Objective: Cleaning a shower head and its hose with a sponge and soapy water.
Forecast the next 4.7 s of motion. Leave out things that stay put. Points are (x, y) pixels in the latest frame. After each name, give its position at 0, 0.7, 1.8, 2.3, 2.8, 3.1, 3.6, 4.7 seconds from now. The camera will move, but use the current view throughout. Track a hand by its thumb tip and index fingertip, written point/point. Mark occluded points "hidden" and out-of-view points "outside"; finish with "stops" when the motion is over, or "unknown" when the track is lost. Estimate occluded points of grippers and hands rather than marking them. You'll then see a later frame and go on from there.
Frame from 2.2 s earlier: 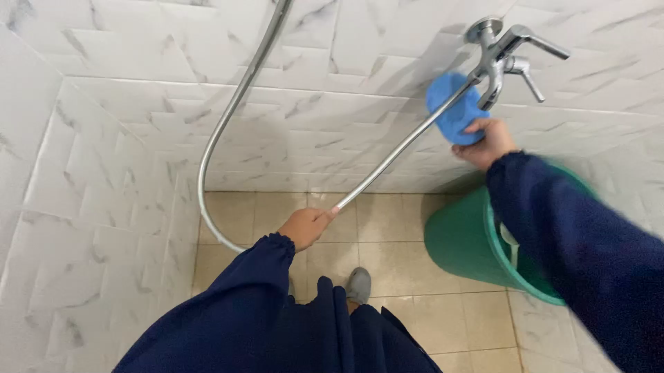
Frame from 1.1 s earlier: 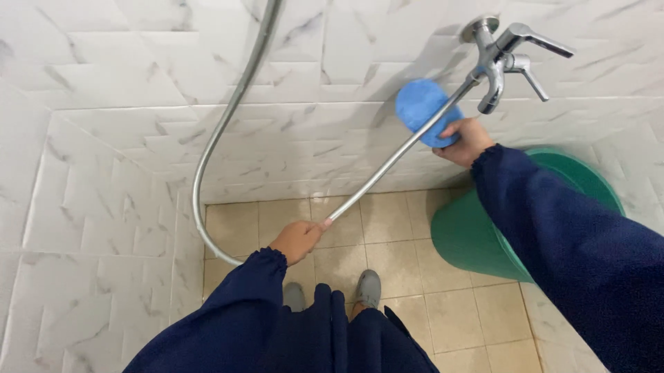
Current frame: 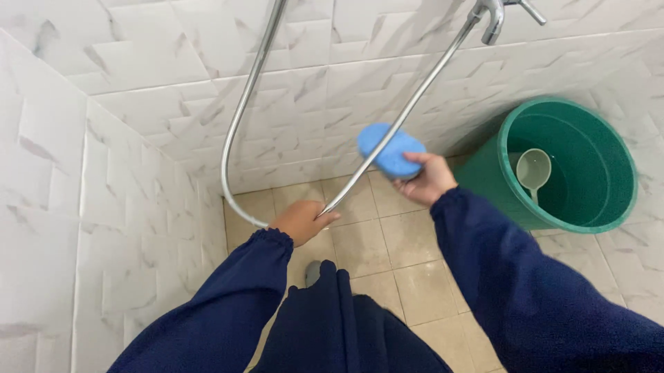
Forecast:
blue scrub sponge with handle: (391, 150) (456, 137) (337, 206) (307, 225) (343, 194) (334, 213) (377, 181) (340, 218)
chrome shower hose: (230, 201) (229, 227) (191, 218) (187, 216) (193, 218) (194, 228) (205, 229) (192, 229)
left hand: (337, 216)/(317, 226) (338, 246)/(318, 247) (293, 245)/(281, 244) (289, 248)/(282, 243) (292, 248)/(282, 244) (293, 260)/(285, 256) (300, 260)/(291, 260) (288, 253)/(280, 255)
right hand: (407, 154)/(398, 153) (449, 157)/(461, 149) (358, 234)/(340, 205) (332, 252)/(311, 223) (361, 219)/(351, 196) (357, 236)/(340, 210) (376, 185)/(381, 187) (343, 216)/(347, 218)

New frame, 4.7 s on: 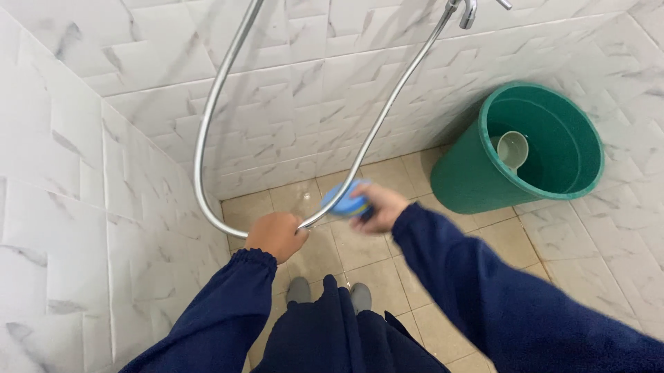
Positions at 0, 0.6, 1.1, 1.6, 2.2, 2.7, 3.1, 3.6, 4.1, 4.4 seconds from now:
blue scrub sponge with handle: (348, 199) (338, 203) (356, 175) (365, 169) (396, 127) (369, 146) (352, 171) (374, 155) (349, 157) (382, 154)
chrome shower hose: (209, 214) (220, 213) (233, 208) (228, 208) (216, 219) (233, 215) (235, 212) (226, 210) (213, 211) (223, 213)
left hand: (303, 232)/(295, 236) (305, 236)/(295, 241) (311, 236)/(304, 240) (307, 240)/(301, 243) (293, 246)/(283, 248) (307, 247)/(301, 246) (308, 237)/(304, 240) (299, 235)/(293, 237) (295, 231)/(288, 234) (299, 240)/(290, 242)
right hand: (351, 196)/(354, 199) (360, 214)/(353, 210) (376, 201)/(365, 192) (381, 192)/(369, 183) (409, 137)/(401, 134) (395, 168)/(385, 163) (375, 194)/(356, 181) (399, 172)/(375, 164) (381, 168)/(368, 163) (396, 162)/(385, 160)

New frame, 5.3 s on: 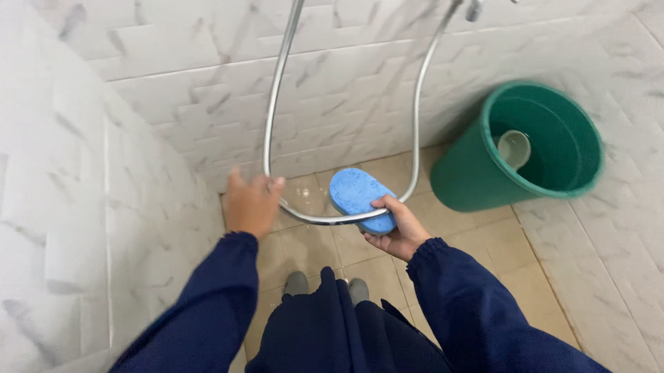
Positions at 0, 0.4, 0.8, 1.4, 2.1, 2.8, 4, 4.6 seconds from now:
blue scrub sponge with handle: (362, 200) (385, 216) (399, 218) (372, 229) (331, 227) (376, 225) (416, 219) (407, 212)
chrome shower hose: (285, 206) (285, 203) (294, 196) (294, 195) (296, 195) (304, 189) (311, 193) (306, 203)
left hand: (281, 184)/(265, 176) (271, 143)/(275, 161) (271, 138)/(275, 162) (265, 139)/(271, 164) (263, 142)/(269, 167) (263, 138)/(271, 162) (272, 144)/(280, 167) (269, 152)/(273, 175)
right hand: (376, 202)/(369, 204) (412, 202)/(391, 218) (387, 235)/(407, 230) (371, 215)/(387, 208) (346, 198)/(347, 204) (393, 214)/(392, 226) (422, 225)/(411, 211) (413, 216)/(410, 217)

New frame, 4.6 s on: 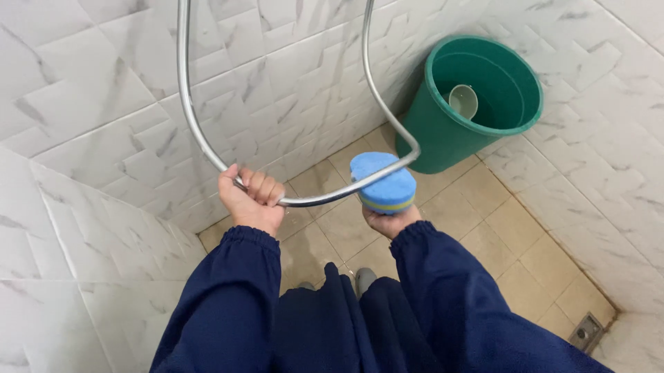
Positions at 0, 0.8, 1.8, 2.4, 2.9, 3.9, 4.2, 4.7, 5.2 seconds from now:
blue scrub sponge with handle: (383, 182) (343, 197) (384, 152) (402, 171) (373, 204) (386, 186) (336, 138) (210, 121) (169, 94)
chrome shower hose: (285, 202) (298, 195) (262, 198) (278, 183) (264, 170) (284, 197) (276, 197) (251, 198) (220, 209)
left hand: (232, 165)/(244, 186) (255, 160)/(258, 176) (226, 163)/(226, 175) (238, 149)/(239, 160) (220, 139)/(223, 151) (237, 169)/(244, 191) (232, 166)/(236, 189) (216, 169)/(219, 188) (164, 163)/(199, 182)
right hand: (389, 184)/(387, 185) (360, 194)/(345, 192) (410, 163)/(395, 155) (406, 176)/(403, 179) (389, 174)/(370, 193) (380, 149)/(392, 170) (323, 105)/(337, 121) (176, 104)/(206, 109) (129, 81)/(165, 79)

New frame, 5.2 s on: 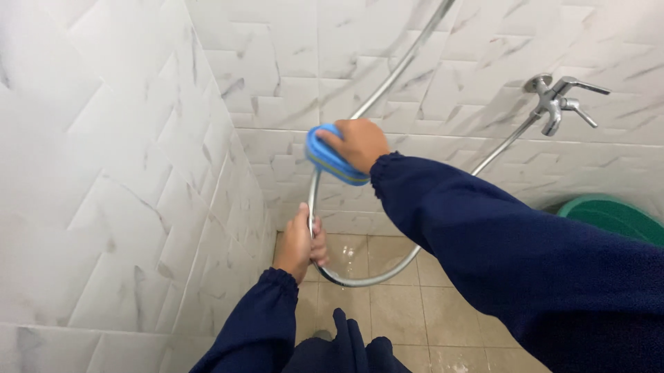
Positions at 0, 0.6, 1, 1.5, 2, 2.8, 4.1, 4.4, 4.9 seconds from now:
blue scrub sponge with handle: (334, 155) (341, 163) (358, 154) (366, 149) (367, 152) (342, 174) (372, 162) (421, 94) (339, 133)
chrome shower hose: (315, 259) (312, 257) (310, 262) (312, 259) (312, 259) (326, 253) (369, 281) (358, 288) (355, 290)
left hand: (300, 201)/(314, 228) (304, 202)/(311, 230) (305, 208)/(310, 239) (310, 202)/(313, 232) (315, 196)/(318, 225) (321, 189)/(328, 216) (342, 214)/(355, 242) (323, 226)/(339, 254) (321, 239)/(337, 259)
right hand: (315, 138)/(338, 143) (326, 139)/(349, 148) (337, 138)/(361, 142) (347, 135)/(370, 138) (349, 136)/(373, 143) (326, 154)/(347, 159) (360, 146)/(378, 145) (440, 59)/(427, 77) (333, 121)/(320, 125)

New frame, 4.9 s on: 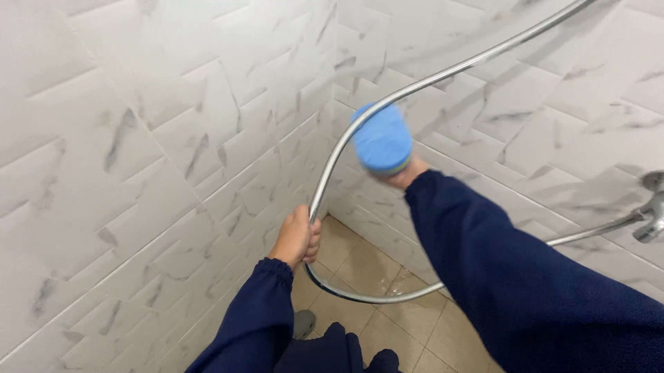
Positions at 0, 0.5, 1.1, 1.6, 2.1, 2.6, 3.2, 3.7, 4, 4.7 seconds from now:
blue scrub sponge with handle: (381, 138) (382, 160) (358, 172) (348, 163) (391, 126) (388, 128) (443, 121) (407, 135) (485, 81) (482, 80)
chrome shower hose: (308, 265) (305, 262) (313, 260) (311, 257) (310, 258) (324, 248) (346, 248) (348, 230) (354, 232) (349, 206)
left hand: (306, 209)/(308, 230) (309, 206)/(308, 223) (318, 199)/(318, 219) (314, 198)/(315, 218) (315, 200)/(317, 222) (322, 190)/(326, 218) (364, 134)/(370, 161) (371, 102)/(389, 150) (383, 118)/(391, 167) (395, 93)/(407, 146)
right hand: (381, 125)/(366, 123) (375, 125)/(359, 123) (407, 163)/(392, 161) (382, 116)/(367, 115) (386, 120)/(373, 119) (375, 159)/(362, 165) (462, 107)/(444, 108) (393, 129)/(415, 126) (467, 72)/(494, 76) (470, 73)/(494, 72)

